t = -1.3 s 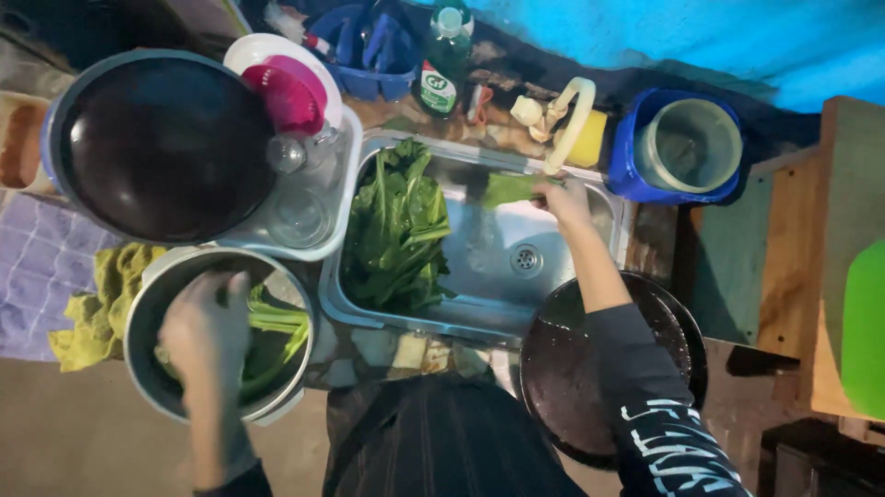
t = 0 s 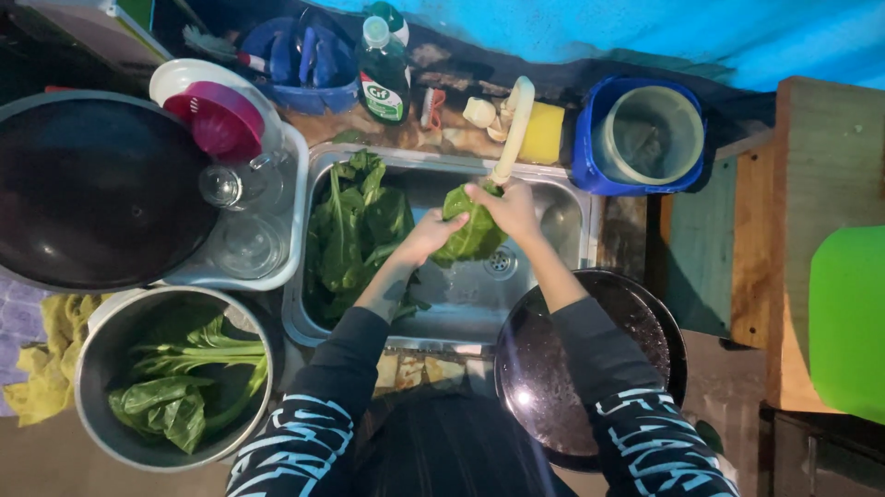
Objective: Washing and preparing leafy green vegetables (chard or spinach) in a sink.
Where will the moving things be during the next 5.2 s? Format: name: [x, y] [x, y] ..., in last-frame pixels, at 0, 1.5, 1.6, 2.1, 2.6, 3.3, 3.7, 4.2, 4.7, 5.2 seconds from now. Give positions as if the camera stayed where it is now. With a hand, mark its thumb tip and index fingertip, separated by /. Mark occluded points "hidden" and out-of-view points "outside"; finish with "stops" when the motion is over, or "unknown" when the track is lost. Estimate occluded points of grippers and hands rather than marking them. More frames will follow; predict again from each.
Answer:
broad oval chard leaf: [470, 228] [489, 205] [492, 205] [503, 203] [490, 197] [449, 198] [434, 198] [418, 194] [441, 172] [484, 199]
left hand: [467, 215]/[473, 215] [487, 182]/[479, 183] [493, 178]/[474, 185] [486, 200]/[483, 197] [442, 193]/[451, 186] [389, 200]/[391, 187] [377, 179]/[382, 167] [367, 168]/[372, 158] [451, 185]/[447, 166] [476, 198]/[458, 159]
right hand: [470, 189]/[478, 189] [488, 183]/[493, 166] [497, 182]/[500, 167] [519, 158]/[524, 150] [533, 159]/[533, 158] [512, 185]/[513, 183] [508, 182]/[500, 182] [501, 193]/[502, 196] [471, 235]/[483, 189] [498, 183]/[494, 180]

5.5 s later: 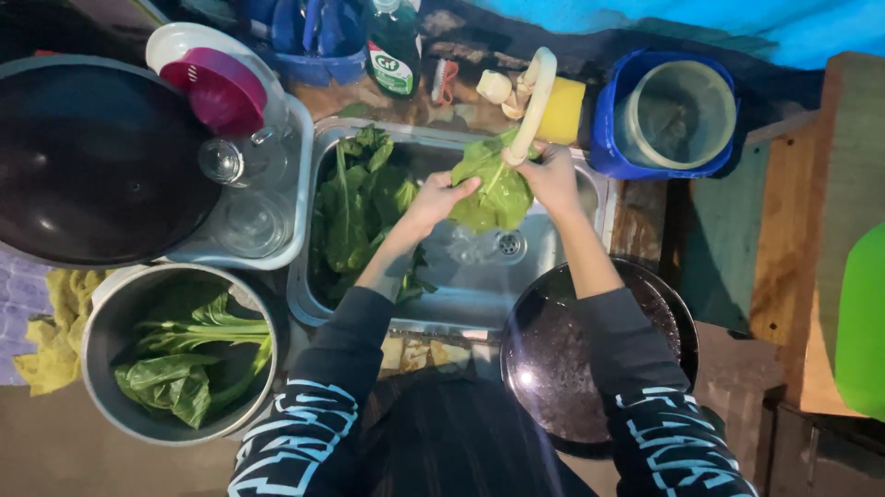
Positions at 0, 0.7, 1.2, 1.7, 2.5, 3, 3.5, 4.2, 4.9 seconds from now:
broad oval chard leaf: [492, 186] [498, 172] [447, 191] [280, 263] [199, 337] [190, 364] stops
narrow chard leaf with pale stem: hidden hidden hidden hidden [380, 193] [458, 194] [489, 202] stops
left hand: [477, 181]/[483, 180] [481, 199]/[484, 194] [414, 218]/[415, 212] [271, 273]/[260, 240] [272, 346]/[236, 300] [269, 302]/[260, 288] [493, 174]/[489, 163] [488, 182]/[485, 177] [488, 194]/[490, 196]
right hand: [504, 155]/[506, 148] [515, 146]/[513, 138] [486, 161]/[489, 153] [470, 241]/[459, 218] [367, 227]/[392, 216] [469, 216]/[474, 185] [493, 201]/[489, 190] [494, 169]/[492, 163] [510, 156]/[501, 165]

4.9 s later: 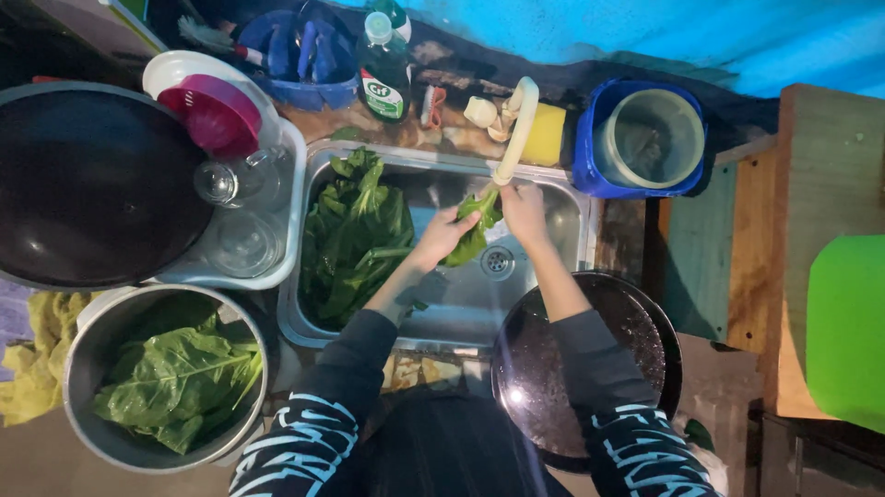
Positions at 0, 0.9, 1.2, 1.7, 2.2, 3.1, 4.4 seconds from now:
narrow chard leaf with pale stem: [474, 225] [493, 217] [486, 205] [488, 209] [455, 219] [177, 292] [188, 367]
left hand: [477, 216]/[478, 217] [479, 215]/[485, 219] [471, 218]/[456, 174] [478, 214]/[477, 210] [426, 232]/[428, 228] [362, 280]/[369, 269] [470, 255]/[459, 238]
right hand: [499, 181]/[490, 189] [516, 170]/[522, 168] [500, 184]/[500, 174] [509, 184]/[509, 173] [494, 188]/[497, 184] [226, 277]/[240, 266] [493, 212]/[482, 204]

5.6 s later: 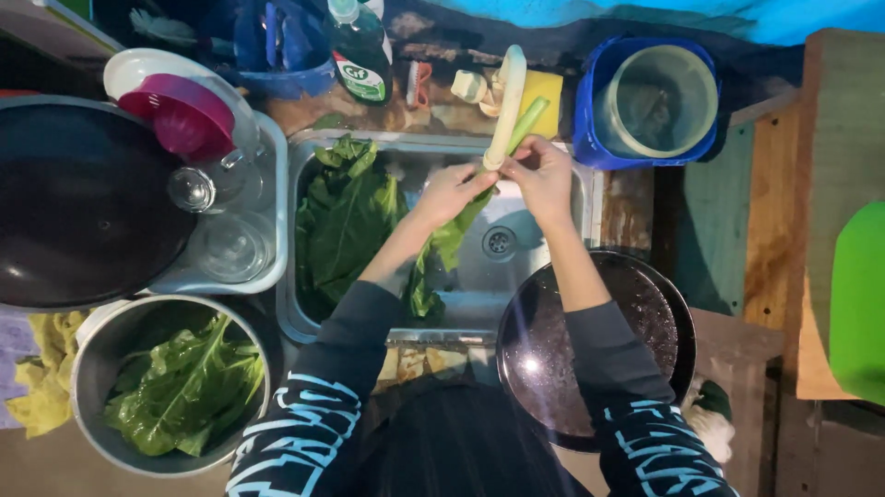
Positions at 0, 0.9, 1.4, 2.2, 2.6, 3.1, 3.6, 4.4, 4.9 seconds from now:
chard leaf with long thick stalk: [467, 210] [463, 200] [465, 192] [478, 184] [470, 181] [483, 179] [475, 181] [475, 189] [482, 192]
left hand: [493, 179]/[486, 169] [458, 183]/[464, 163] [479, 192]/[478, 176] [403, 225]/[412, 218] [467, 191]/[461, 166] [491, 183]/[485, 161] [439, 215]/[434, 207] [482, 182]/[472, 154] [468, 200]/[465, 188]
right hand: [499, 162]/[508, 157] [489, 207]/[483, 177] [484, 178]/[486, 173] [525, 171]/[545, 166] [499, 167]/[507, 153] [508, 170]/[518, 155] [512, 171]/[532, 165] [498, 181]/[515, 156] [509, 174]/[526, 156]

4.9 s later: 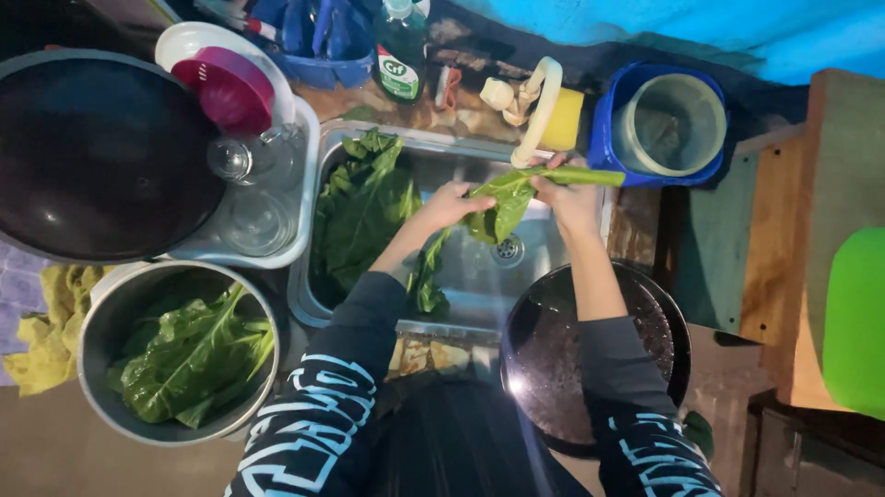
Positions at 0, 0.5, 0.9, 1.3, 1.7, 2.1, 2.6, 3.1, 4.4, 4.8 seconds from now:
chard leaf with long thick stalk: [507, 197] [469, 209] [403, 219] [180, 308] [187, 299] [196, 300] [226, 334] stops
slender ragged chard leaf: [429, 279] [429, 279] [429, 279] [429, 279] [429, 279] [439, 262] [507, 207] [510, 190] stops
left hand: [491, 205]/[488, 196] [427, 224]/[434, 203] [349, 216]/[380, 209] [153, 285]/[118, 291] [214, 302]/[151, 275] [240, 310]/[214, 283] [397, 248]/[397, 224] [499, 192]/[496, 187] [502, 178]/[504, 172] [499, 179]/[504, 172]
right hand: [534, 182]/[553, 167] [518, 200]/[535, 180] [443, 223]/[457, 180] [262, 303]/[207, 265] [372, 260]/[357, 236] [444, 242]/[447, 233] [514, 195]/[519, 184] [510, 189]/[514, 173] [525, 167]/[523, 165] [520, 172]/[524, 175]

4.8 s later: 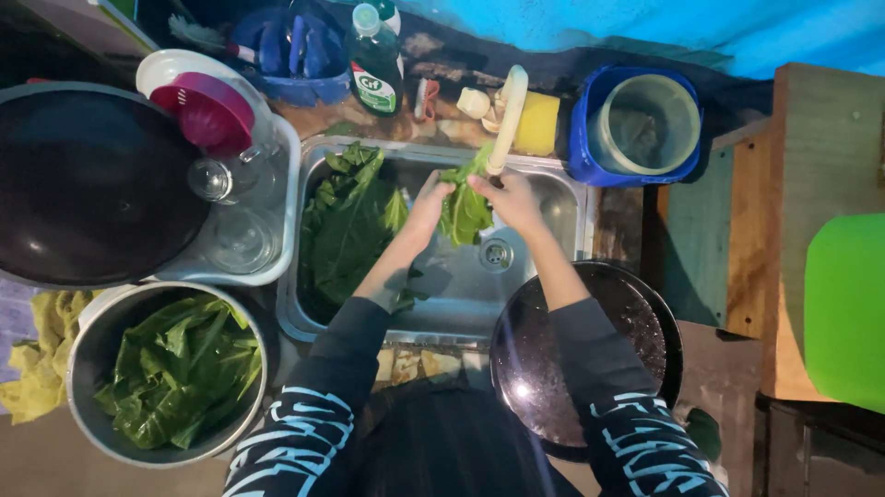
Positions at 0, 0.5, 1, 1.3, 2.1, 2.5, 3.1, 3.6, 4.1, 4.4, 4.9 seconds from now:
slender ragged chard leaf: [466, 200] [488, 193] [489, 183] [487, 181] [482, 182] [463, 214] [179, 334] [190, 352] [170, 370] [178, 382] [178, 382]
pointed dark chard leaf: [347, 232] [347, 232] [347, 232] [347, 232] [347, 232] [347, 232] [347, 232] [366, 218] [467, 234] [471, 224] [472, 223]
left hand: [453, 187]/[458, 180] [488, 177]/[495, 179] [457, 212]/[462, 214] [431, 223]/[441, 218] [410, 219]/[413, 223] [442, 247]/[423, 210] [187, 344]/[178, 325] [228, 346]/[200, 315] [211, 360]/[143, 322] [336, 274]/[326, 236] [465, 217]/[456, 217]
right hand: [471, 179]/[477, 181] [500, 158]/[504, 137] [519, 140]/[522, 125] [525, 145]/[524, 134] [534, 143]/[530, 134] [484, 191]/[479, 186] [394, 190]/[402, 179] [386, 185]/[396, 184] [483, 179]/[483, 179] [502, 170]/[493, 163] [494, 168]/[491, 171]

